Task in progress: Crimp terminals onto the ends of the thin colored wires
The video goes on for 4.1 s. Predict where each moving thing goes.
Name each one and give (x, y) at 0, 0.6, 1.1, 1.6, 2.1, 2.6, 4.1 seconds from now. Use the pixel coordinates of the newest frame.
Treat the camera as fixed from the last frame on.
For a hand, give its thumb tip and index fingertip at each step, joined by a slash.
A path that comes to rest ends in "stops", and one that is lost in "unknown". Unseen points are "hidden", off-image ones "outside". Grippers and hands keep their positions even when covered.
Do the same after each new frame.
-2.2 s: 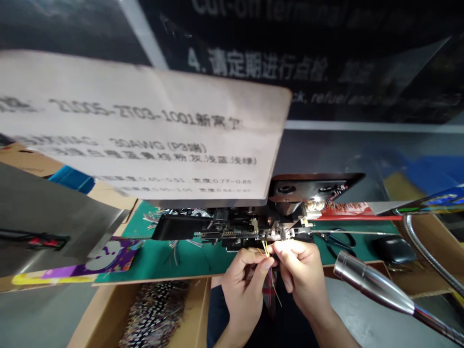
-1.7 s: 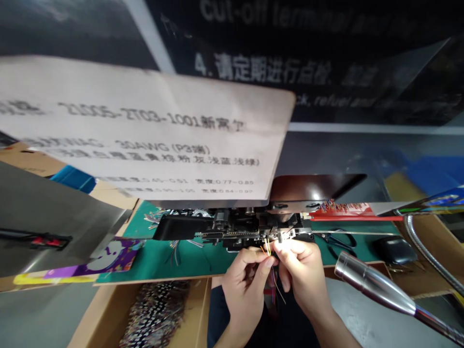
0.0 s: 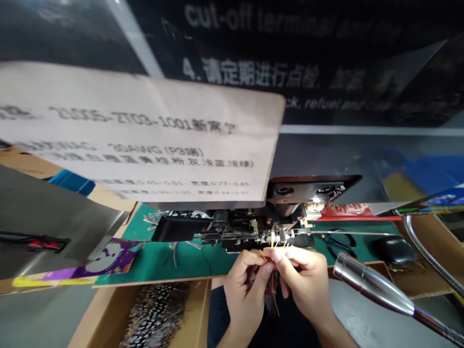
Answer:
left hand: (268, 259)/(267, 270) (269, 260)/(269, 271) (267, 256)/(266, 267) (268, 257)/(267, 266) (269, 256)/(267, 263) (267, 254)/(265, 260) (270, 257)/(265, 265)
right hand: (272, 248)/(266, 272) (272, 253)/(262, 258) (275, 242)/(268, 267) (274, 242)/(263, 261) (276, 244)/(268, 264) (275, 237)/(264, 260) (274, 238)/(261, 257)

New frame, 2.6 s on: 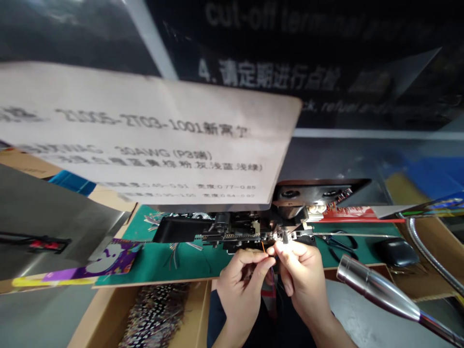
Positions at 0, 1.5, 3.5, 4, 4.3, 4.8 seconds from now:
black-sleeved colored wire harness: (174, 249) (174, 249) (174, 249) (185, 242) (185, 244) (225, 317)
left hand: (269, 255)/(266, 262) (271, 258)/(266, 266) (223, 285)/(227, 273) (190, 239)/(186, 233) (187, 245)/(190, 242) (225, 329)/(224, 331)

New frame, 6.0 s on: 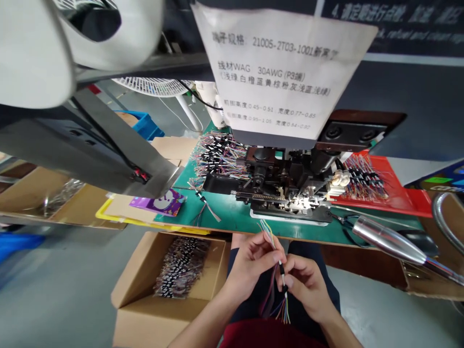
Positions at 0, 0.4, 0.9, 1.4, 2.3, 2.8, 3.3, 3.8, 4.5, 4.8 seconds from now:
black-sleeved colored wire harness: (282, 275) (288, 261) (292, 266) (296, 249) (289, 254) (294, 244) (298, 269) (296, 237) (297, 235) (296, 232)
left hand: (285, 253)/(278, 253) (295, 262)/(287, 257) (291, 254)/(289, 259) (290, 254)/(292, 262) (292, 248)/(282, 256) (286, 255)/(289, 243) (301, 261)/(296, 266) (297, 241)/(289, 246) (293, 229)/(291, 236) (292, 224)/(289, 234)
right hand: (283, 276)/(284, 287) (291, 267)/(289, 275) (294, 246)/(294, 258) (298, 235)/(294, 241) (298, 240)/(293, 229) (293, 238)/(290, 251) (296, 250)/(293, 266) (293, 234)/(283, 231) (296, 225)/(287, 220) (297, 222)/(289, 215)

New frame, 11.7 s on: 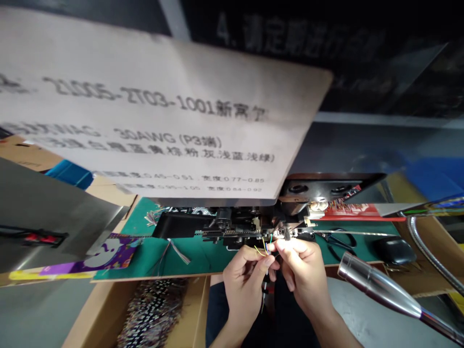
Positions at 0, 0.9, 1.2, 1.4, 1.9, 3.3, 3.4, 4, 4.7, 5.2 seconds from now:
right hand: (277, 238)/(266, 256) (276, 240)/(268, 260) (275, 239)/(267, 259) (276, 239)/(268, 259) (272, 246)/(269, 272) (277, 242)/(270, 266) (278, 241)/(269, 262) (276, 239)/(266, 259) (276, 239)/(268, 256) (271, 246)/(264, 260)

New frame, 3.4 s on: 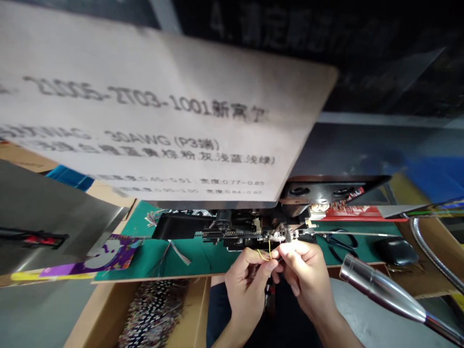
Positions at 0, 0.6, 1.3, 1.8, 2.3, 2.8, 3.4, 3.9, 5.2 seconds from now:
black-sleeved colored wire harness: (271, 270) (270, 269) (270, 269) (272, 267) (274, 264) (274, 263) (271, 268) (272, 304) hidden
left hand: (272, 256)/(270, 268) (270, 254)/(268, 266) (272, 252)/(269, 264) (274, 253)/(270, 266) (277, 255)/(273, 267) (274, 255)/(268, 264) (272, 255)/(266, 267) (277, 283)/(264, 293) unknown
right hand: (278, 242)/(269, 263) (277, 240)/(267, 260) (277, 240)/(268, 257) (271, 248)/(264, 261) (273, 247)/(267, 264) (277, 240)/(266, 255) (275, 248)/(263, 251) (271, 269)/(259, 288) unknown

